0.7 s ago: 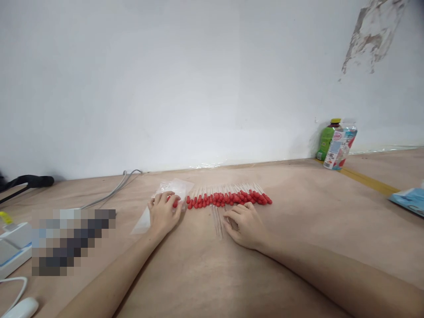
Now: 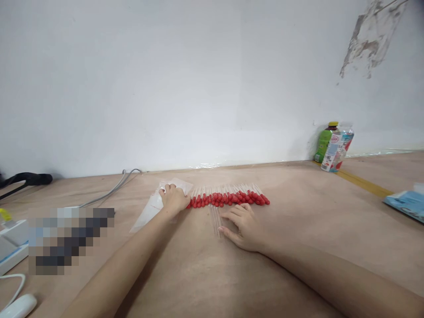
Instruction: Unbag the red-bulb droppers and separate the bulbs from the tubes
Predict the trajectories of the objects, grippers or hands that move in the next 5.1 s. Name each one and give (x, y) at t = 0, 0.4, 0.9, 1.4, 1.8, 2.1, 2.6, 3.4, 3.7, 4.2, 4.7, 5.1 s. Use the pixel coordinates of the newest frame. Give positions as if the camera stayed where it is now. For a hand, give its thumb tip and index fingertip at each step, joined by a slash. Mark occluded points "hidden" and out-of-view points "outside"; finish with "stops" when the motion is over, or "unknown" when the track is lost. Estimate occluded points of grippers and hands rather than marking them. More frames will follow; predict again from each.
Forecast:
red rubber bulb: (195, 203) (200, 205) (213, 224) (216, 226) (215, 227) (214, 228) (180, 192) (166, 198) (166, 198) stops
clear dropper tube: (202, 194) (209, 196) (225, 224) (223, 226) (223, 227) (223, 229) (231, 213) (224, 222) hidden hidden hidden hidden
red rubber bulb: hidden hidden (189, 205) (189, 205) (189, 205) (189, 205) (189, 205) (189, 205) (188, 204) (191, 207) (218, 225) (219, 227)
clear dropper tube: hidden hidden hidden hidden hidden (194, 193) (194, 193) (194, 193) (194, 192) (200, 198) (230, 226) (228, 227)
left hand: (188, 194)/(182, 199) (198, 208)/(196, 210) (210, 226)/(211, 224) (218, 227)/(223, 223) (217, 228)/(222, 225) (217, 230)/(220, 228) (179, 197)/(182, 193) (173, 197)/(171, 196) (190, 206)/(186, 205) (190, 208)/(190, 207) (215, 232)/(219, 219) (220, 229)/(225, 225)
right hand: (222, 229)/(222, 220) (235, 221)/(234, 201) (231, 226)/(224, 219) (225, 231)/(216, 221) (228, 231)/(218, 227) (232, 232)/(221, 228) (241, 220)/(231, 212) (223, 235)/(222, 222) (222, 239)/(218, 219) (231, 222)/(227, 203) (231, 229)/(228, 227) (229, 233)/(224, 227)

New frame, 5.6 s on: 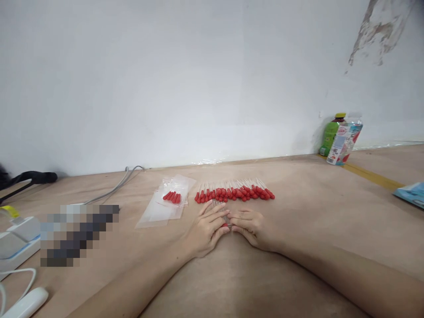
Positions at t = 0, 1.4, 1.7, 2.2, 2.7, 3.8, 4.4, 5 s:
red rubber bulb: (225, 224) (210, 219) (175, 189) (161, 189) (161, 192) (166, 193) stops
clear dropper tube: (231, 224) (231, 219) (234, 207) (230, 210) (226, 215) hidden hidden hidden
red rubber bulb: (197, 197) (197, 197) (197, 197) (197, 197) (197, 197) (213, 205) (225, 217) (224, 221)
clear dropper tube: hidden (200, 186) (200, 186) (200, 186) (200, 186) (227, 198) (232, 218) (230, 221)
left hand: (227, 228)/(230, 227) (209, 220)/(212, 222) (175, 192)/(180, 188) (167, 190)/(166, 185) (163, 186)/(164, 188) (209, 206)/(208, 205) (226, 221)/(229, 214) (225, 222)/(229, 220)
right hand: (234, 228)/(226, 228) (244, 223)/(232, 217) (243, 214)/(233, 207) (235, 214)/(231, 216) (225, 225)/(226, 216) (236, 214)/(233, 193) (233, 219)/(229, 219) (233, 224)/(226, 223)

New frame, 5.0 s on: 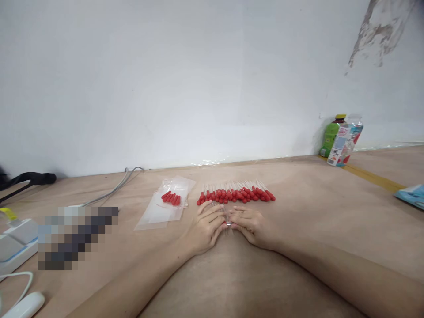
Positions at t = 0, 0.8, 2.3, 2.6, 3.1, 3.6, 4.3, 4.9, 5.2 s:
red rubber bulb: (224, 223) (223, 226) (181, 190) (170, 191) hidden hidden hidden hidden hidden
clear dropper tube: (230, 223) (230, 227) (236, 210) (232, 207) (229, 218) hidden hidden hidden hidden
red rubber bulb: hidden (199, 201) (199, 201) (199, 201) (199, 201) (199, 201) (221, 217) (225, 225) (224, 227)
clear dropper tube: hidden hidden hidden hidden hidden (202, 189) (232, 218) (230, 225) (230, 227)
left hand: (225, 225)/(229, 222) (221, 228)/(227, 228) (182, 193)/(185, 190) (173, 192)/(169, 188) (198, 198)/(193, 196) (199, 192)/(195, 197) (218, 220)/(220, 211) (227, 227)/(230, 223) (227, 230)/(229, 229)
right hand: (233, 226)/(226, 225) (239, 228)/(227, 225) (245, 213)/(236, 208) (241, 213)/(237, 215) (227, 229)/(229, 220) (236, 221)/(231, 211) (237, 221)/(232, 218) (233, 227)/(228, 227) (236, 231)/(229, 229)

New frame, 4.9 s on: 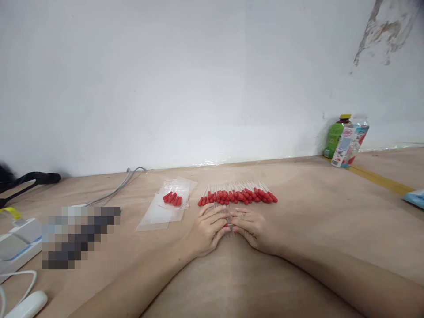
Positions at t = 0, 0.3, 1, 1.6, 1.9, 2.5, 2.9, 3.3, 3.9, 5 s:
red rubber bulb: (227, 226) (226, 229) (205, 215) (166, 190) (168, 194) hidden hidden hidden hidden hidden
clear dropper tube: (232, 226) (232, 229) (246, 211) (239, 211) (234, 218) (232, 223) hidden hidden hidden hidden
red rubber bulb: (201, 202) (201, 202) (201, 202) (201, 202) (201, 202) (200, 201) (207, 205) (225, 221) (228, 226) (185, 190)
clear dropper tube: hidden hidden hidden (206, 191) (206, 191) (205, 190) (220, 196) (237, 221) (233, 226) (239, 208)
left hand: (228, 228)/(232, 225) (228, 232)/(230, 231) (205, 217)/(210, 216) (168, 191)/(164, 188) (173, 192)/(170, 191) (198, 203)/(196, 203) (201, 209)/(202, 206) (219, 225)/(221, 218) (227, 229)/(231, 225) (183, 195)/(188, 189)
right hand: (235, 229)/(230, 229) (238, 233)/(230, 230) (253, 216)/(244, 211) (247, 215)/(243, 217) (239, 220)/(237, 219) (233, 240)/(228, 216) (239, 224)/(235, 200) (240, 221)/(237, 221) (235, 231)/(228, 228) (249, 214)/(240, 207)

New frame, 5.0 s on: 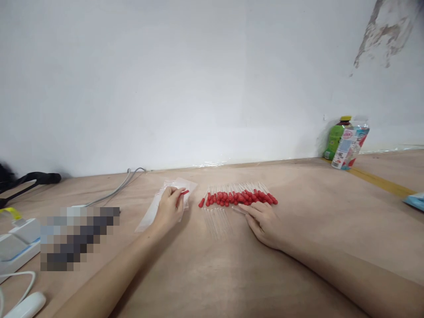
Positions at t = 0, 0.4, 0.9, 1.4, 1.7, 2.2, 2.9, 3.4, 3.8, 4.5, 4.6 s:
red rubber bulb: (185, 192) (174, 197) hidden hidden hidden hidden hidden hidden hidden hidden hidden
clear dropper tube: (239, 210) (235, 214) (232, 222) hidden hidden hidden hidden hidden hidden hidden hidden
red rubber bulb: hidden hidden (207, 202) (208, 201) (208, 200) (215, 219) (224, 227) (226, 230) (207, 223) (179, 195) (178, 198)
clear dropper tube: hidden hidden hidden hidden hidden (233, 217) (232, 227) (232, 229) (245, 211) (240, 214) (237, 217)
left hand: (183, 196)/(187, 191) (179, 197)/(179, 198) (207, 220)/(208, 225) (209, 197)/(206, 199) (209, 193)/(206, 198) (209, 222)/(210, 221) (227, 229)/(229, 227) (226, 231)/(230, 231) (208, 222)/(211, 221) (183, 198)/(180, 197) (184, 198)/(181, 198)
right hand: (249, 216)/(240, 209) (241, 217)/(237, 219) (231, 235)/(232, 226) (236, 231)/(233, 220) (239, 226)/(236, 217) (240, 227)/(234, 204) (235, 233)/(230, 225) (236, 233)/(229, 232) (252, 215)/(246, 213) (245, 217)/(242, 219) (242, 219)/(240, 220)

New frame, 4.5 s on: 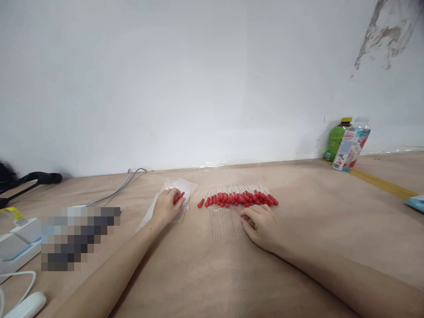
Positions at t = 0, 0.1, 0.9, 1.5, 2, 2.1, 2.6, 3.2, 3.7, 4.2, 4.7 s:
clear dropper tube: (241, 215) (238, 218) (236, 224) hidden hidden hidden hidden hidden hidden hidden hidden
red rubber bulb: (201, 203) (201, 203) (199, 196) (225, 225) (229, 229) (230, 230) (227, 234) (208, 220) (180, 191) (180, 196) hidden
clear dropper tube: (207, 193) (207, 193) (204, 187) (238, 225) (235, 229) (235, 230) (233, 233) (244, 219) (243, 212) (240, 221) (238, 224)
left hand: (183, 198)/(181, 197) (185, 199)/(182, 199) (198, 198)/(195, 200) (221, 227)/(221, 223) (230, 232)/(233, 229) (230, 232)/(233, 230) (227, 235)/(231, 234) (208, 218)/(213, 219) (178, 193)/(184, 186) (184, 193)/(184, 193) (207, 198)/(202, 201)
right hand: (246, 218)/(243, 220) (243, 220)/(241, 221) (241, 224)/(236, 213) (242, 225)/(237, 222) (237, 232)/(229, 227) (238, 233)/(229, 229) (241, 234)/(231, 231) (253, 222)/(242, 216) (251, 217)/(247, 219) (240, 229)/(241, 224) (238, 235)/(235, 218)

